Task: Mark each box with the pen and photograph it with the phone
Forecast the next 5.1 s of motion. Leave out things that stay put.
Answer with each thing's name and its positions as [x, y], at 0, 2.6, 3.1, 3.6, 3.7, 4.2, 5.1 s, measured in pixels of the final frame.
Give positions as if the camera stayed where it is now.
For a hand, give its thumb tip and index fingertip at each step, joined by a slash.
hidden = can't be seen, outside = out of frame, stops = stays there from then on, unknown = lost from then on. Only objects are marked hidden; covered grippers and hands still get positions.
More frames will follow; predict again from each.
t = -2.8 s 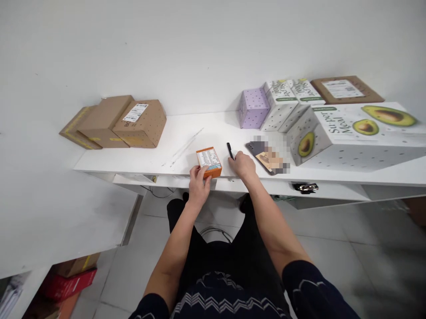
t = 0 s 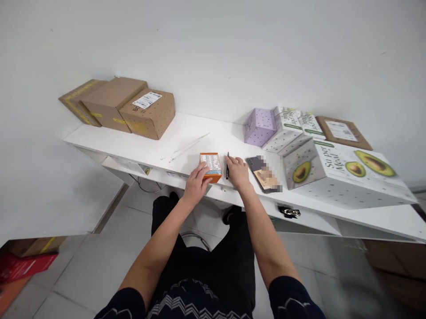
small orange box: [210, 167] hidden hidden [208, 165] [205, 165] [182, 155] [175, 123]
smartphone: [264, 174] [207, 183] [208, 184] [232, 183] [247, 181] [263, 172] [269, 174]
right hand: [231, 167]/[226, 157] [222, 175]/[196, 171] [221, 175]/[195, 170] [245, 176]/[225, 170] [253, 176]/[246, 170] [258, 176]/[266, 171] [251, 129]/[265, 121]

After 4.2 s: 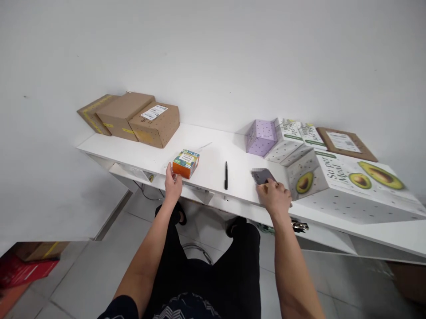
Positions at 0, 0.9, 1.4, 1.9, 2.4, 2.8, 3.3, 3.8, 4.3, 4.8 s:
small orange box: [186, 163] [180, 133] stops
black pen: [226, 175] [226, 175] [226, 175] [226, 175] [226, 175] [226, 175] [226, 175] [228, 179] [238, 187] [244, 180]
purple dotted box: [261, 137] [265, 128] [256, 130] [228, 132] [200, 161] [203, 172] [204, 174] [204, 174] [211, 175] [220, 174]
left hand: [180, 173]/[171, 162] [194, 160]/[190, 149] [195, 165]/[196, 158] [191, 165]/[195, 159] [180, 157]/[184, 153] [188, 167]/[183, 157] [185, 167]/[183, 161] [177, 176]/[180, 170] [182, 174]/[186, 171] [198, 172]/[195, 166]
right hand: [261, 186]/[269, 180] [253, 139]/[267, 131] [253, 139]/[257, 135] [226, 141]/[238, 133] [213, 169]/[213, 153] [218, 160]/[213, 160] [230, 168]/[224, 163] [233, 178]/[227, 176] [235, 177]/[230, 174] [240, 171]/[235, 169]

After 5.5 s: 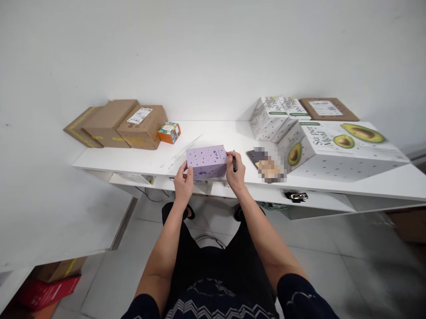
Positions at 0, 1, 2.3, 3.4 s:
black pen: [234, 163] [213, 145] [221, 146] [224, 177]
left hand: [191, 167]/[188, 161] [199, 171]/[201, 165] stops
right hand: [231, 155]/[227, 154] [199, 151]/[200, 155] [207, 145]/[206, 146] [253, 167]/[268, 155]

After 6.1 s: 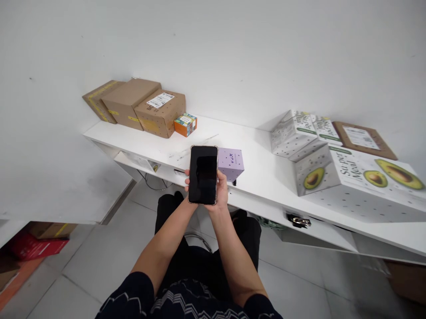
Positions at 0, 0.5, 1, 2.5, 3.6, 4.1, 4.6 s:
smartphone: [203, 175] [203, 175] [234, 177] [271, 172] [274, 176] stops
purple dotted box: [225, 164] [225, 164] [214, 163] hidden [184, 106] stops
small white avocado Super Meal box: [292, 133] [292, 133] [292, 133] [292, 133] [295, 126] [283, 128] [206, 159]
right hand: [215, 170]/[194, 165] [214, 168]/[195, 164] [249, 173]/[227, 165] [266, 175]/[269, 170] [283, 130]/[303, 126] [284, 129]/[296, 126] unknown

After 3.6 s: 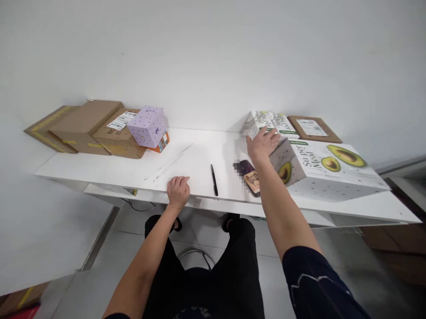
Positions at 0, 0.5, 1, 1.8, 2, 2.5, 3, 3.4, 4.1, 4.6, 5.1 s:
black pen: [214, 180] [214, 180] [214, 180] [216, 175] [217, 175] [226, 179] [230, 180] [223, 180] [224, 182] [226, 182] [228, 183]
small white avocado Super Meal box: [258, 128] [249, 132] [183, 176] [183, 176] [183, 177] [186, 176] [191, 175] [191, 174] [193, 171] [198, 167] [194, 166]
left hand: [185, 184]/[190, 178] [187, 185]/[191, 180] [156, 186]/[153, 179] [165, 184]/[162, 181] [166, 185]/[162, 182] [169, 184]/[165, 179] [160, 178]/[166, 175] [167, 186]/[170, 183] [177, 181]/[176, 175] [186, 185]/[177, 169] [181, 181]/[165, 170]

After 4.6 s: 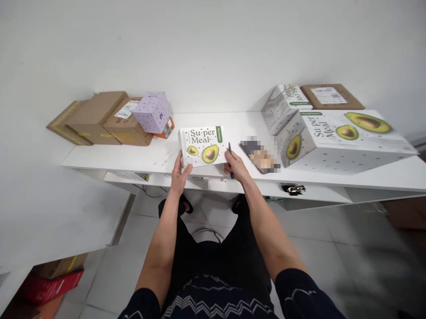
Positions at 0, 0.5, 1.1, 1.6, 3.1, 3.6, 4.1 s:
black pen: [230, 160] [233, 160] [253, 156] [237, 124] [221, 122] [231, 143] [223, 161]
left hand: [191, 164]/[182, 150] [186, 160]/[170, 153] [192, 160]/[180, 139] stops
right hand: [225, 152]/[221, 149] [234, 148]/[223, 151] [248, 153]/[246, 147] [221, 123]/[212, 130] [206, 123]/[205, 135] [227, 147]/[232, 152] [230, 155]/[236, 151]

